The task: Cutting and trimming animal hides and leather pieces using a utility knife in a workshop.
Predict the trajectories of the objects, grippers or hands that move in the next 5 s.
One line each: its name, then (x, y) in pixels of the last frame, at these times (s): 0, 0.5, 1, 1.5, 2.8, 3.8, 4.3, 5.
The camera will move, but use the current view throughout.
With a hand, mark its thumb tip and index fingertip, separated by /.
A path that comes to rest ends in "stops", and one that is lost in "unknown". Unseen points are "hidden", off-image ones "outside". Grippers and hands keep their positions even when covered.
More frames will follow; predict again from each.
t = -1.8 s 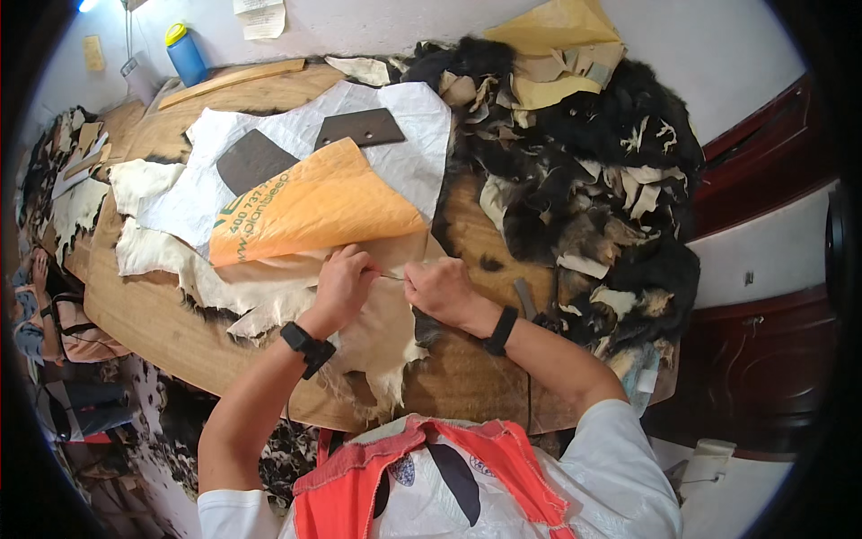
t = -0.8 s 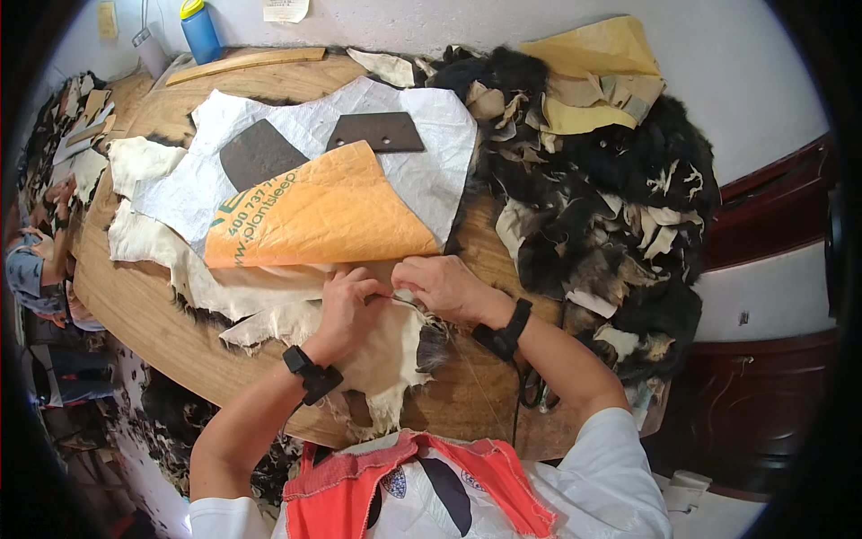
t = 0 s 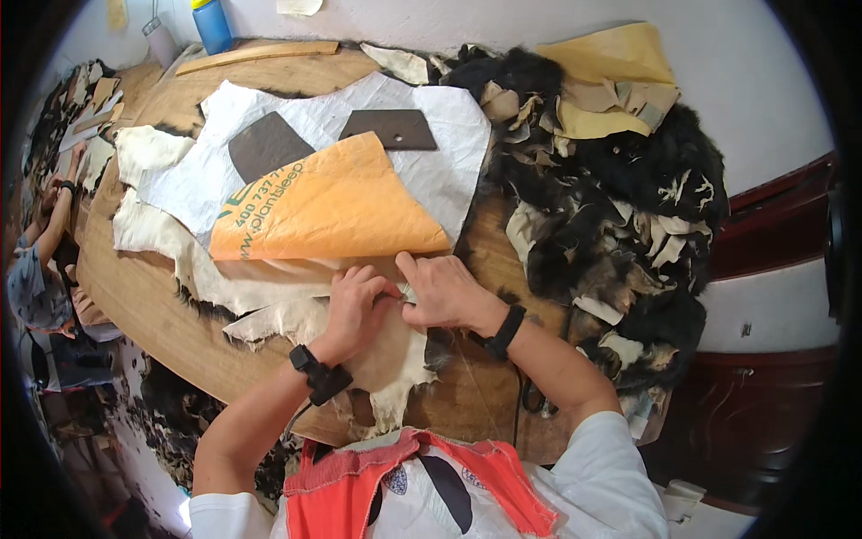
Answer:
needle with thread: (404, 300) (393, 293) (400, 355) (392, 292) (408, 301) (509, 398) (642, 444) (528, 410)
right hand: (407, 300)/(411, 272) (407, 304)/(408, 301) (410, 366)/(409, 362) (400, 303)/(404, 303) (428, 304)/(428, 295) (531, 384)/(524, 389) (647, 441)/(644, 441) (527, 416)/(532, 418)

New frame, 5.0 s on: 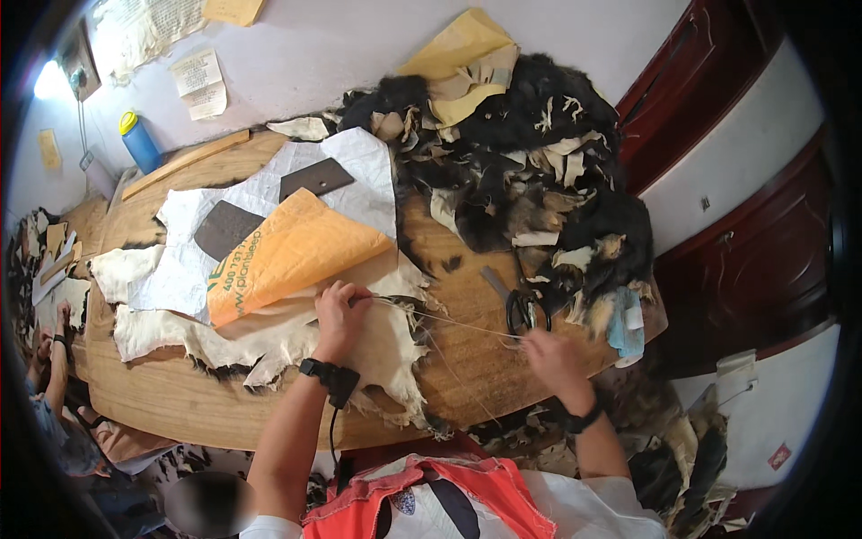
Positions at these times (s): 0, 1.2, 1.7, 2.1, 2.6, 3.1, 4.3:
needle with thread: (520, 340) (405, 408) (413, 399) (403, 398) (512, 286) (420, 306) (397, 321)
left hand: (368, 302)/(365, 299) (363, 305)/(360, 302) (372, 305)/(373, 297) (372, 304)/(370, 298) (349, 299)/(348, 293) (370, 309)/(375, 302) (371, 304)/(369, 299)
right hand: (522, 345)/(528, 345) (421, 429)/(426, 418) (418, 400)/(426, 394) (421, 409)/(429, 400) (500, 258)/(506, 258) (432, 313)/(428, 308) (401, 326)/(407, 328)

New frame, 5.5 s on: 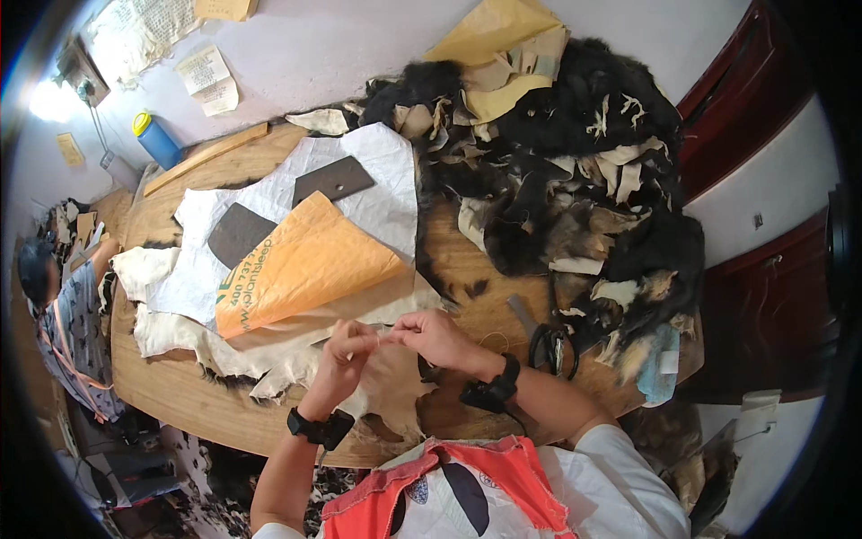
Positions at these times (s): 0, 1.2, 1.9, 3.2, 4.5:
small cream hide piece: (382, 383) (382, 383) (382, 383) (357, 381) (356, 375)
needle with thread: (385, 333) (403, 331) hidden (354, 329) (328, 328)
left hand: (377, 355)/(393, 345) (405, 362)/(386, 319) (353, 328)/(349, 324) (327, 355)/(316, 336) (321, 344)/(321, 338)
right hand: (397, 339)/(393, 338) (411, 313)/(410, 325) (434, 257)/(434, 263) (353, 338)/(351, 320) (330, 323)/(327, 320)

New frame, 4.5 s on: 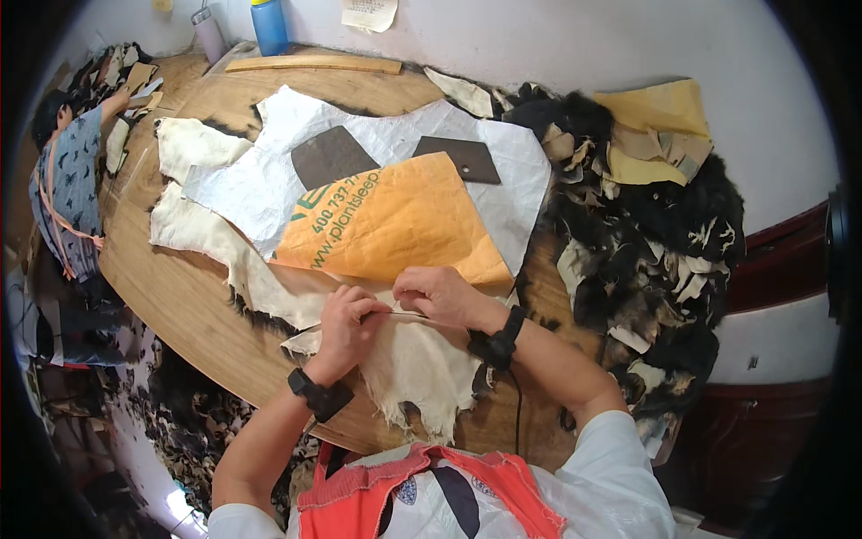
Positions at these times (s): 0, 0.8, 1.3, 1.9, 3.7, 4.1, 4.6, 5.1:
needle with thread: (400, 306) (384, 302) (445, 323) (528, 349) (390, 442) (401, 465) (413, 385) (415, 359)
left hand: (381, 317)/(385, 312) (386, 313)/(383, 307) (398, 312)/(398, 304) (371, 312)/(370, 309) (381, 318)/(384, 305) (381, 328)/(382, 322) (385, 303)/(376, 304) (387, 342)/(388, 332)
right hand: (404, 302)/(402, 297) (400, 322)/(396, 304) (405, 318)/(405, 314) (553, 330)/(551, 335) (398, 471)/(410, 465) (415, 488)/(417, 482) (427, 413)/(434, 409) (421, 366)/(422, 368)

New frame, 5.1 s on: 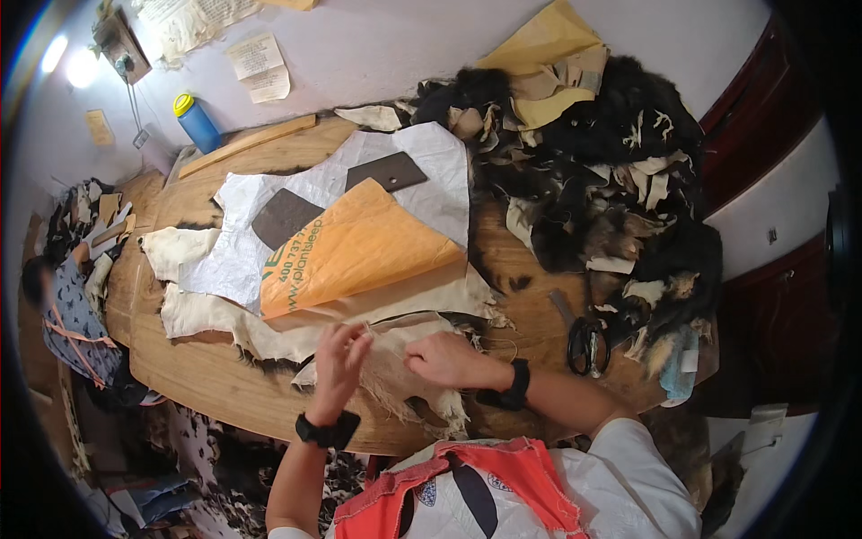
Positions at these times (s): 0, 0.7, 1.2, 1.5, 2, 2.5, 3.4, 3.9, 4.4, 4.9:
needle with thread: (403, 356) (393, 352) (405, 458) (398, 355) (438, 432) (473, 426) hidden hidden hidden hidden
left hand: (374, 349)/(371, 340) (383, 367)/(390, 359) (357, 329)/(355, 328) (380, 354)/(377, 345) (366, 321)/(363, 320) (365, 319)/(366, 325) (416, 368)/(391, 304) (435, 375)/(407, 311) (285, 254)/(274, 249) (228, 259)/(272, 280)
right hand: (409, 360)/(414, 362) (393, 356)/(399, 361) (416, 462)/(424, 455) (400, 357)/(404, 358) (443, 447)/(452, 445) (485, 437)/(493, 439) (689, 359)/(698, 343) (453, 354)/(447, 320) (470, 335)/(477, 299) (543, 308)/(545, 301)

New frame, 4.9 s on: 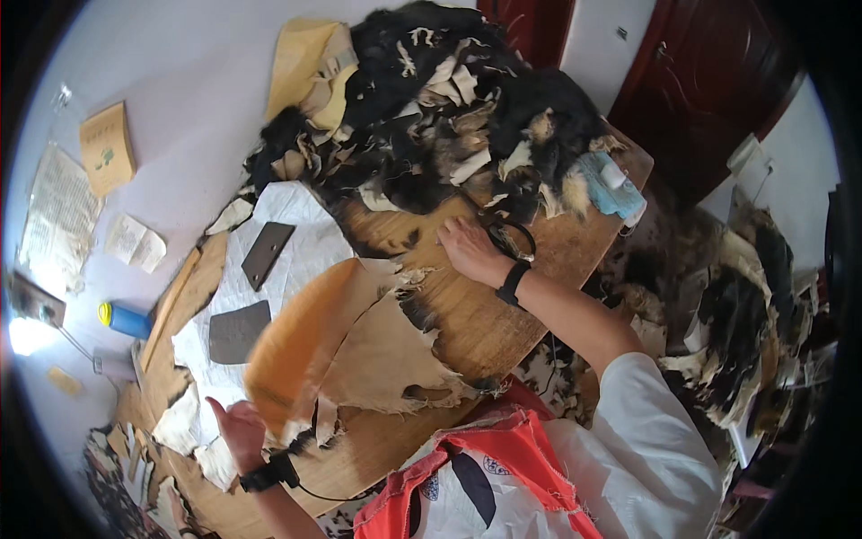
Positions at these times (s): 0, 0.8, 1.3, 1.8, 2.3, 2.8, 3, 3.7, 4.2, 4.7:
white and orange pattern sheet: (276, 313) (309, 293) (301, 308) (292, 324) stops
flat steel knife: hidden hidden hidden (406, 318) (393, 271) (394, 304) (353, 305) (355, 292) (339, 308) (363, 320)
small furry hide scrap: hidden hidden hidden hidden hidden hidden (408, 311) (400, 302) (450, 279) hidden
left hand: (205, 393)/(244, 385) (375, 342)/(353, 306) (402, 307)/(384, 273) (394, 339)/(365, 301) (401, 338)/(379, 300) (411, 308)/(427, 316) (376, 305)/(381, 310) (372, 293)/(370, 290) (359, 303)/(360, 307) (382, 316)/(383, 318)
right hand: (449, 243)/(446, 236) (367, 305)/(370, 297) (454, 314)/(460, 303) (414, 333)/(426, 324) (390, 285)/(400, 267) (375, 289)/(366, 292) (377, 270)/(384, 262) (384, 289)/(388, 286) (421, 255)/(427, 260) (394, 296)/(396, 293)

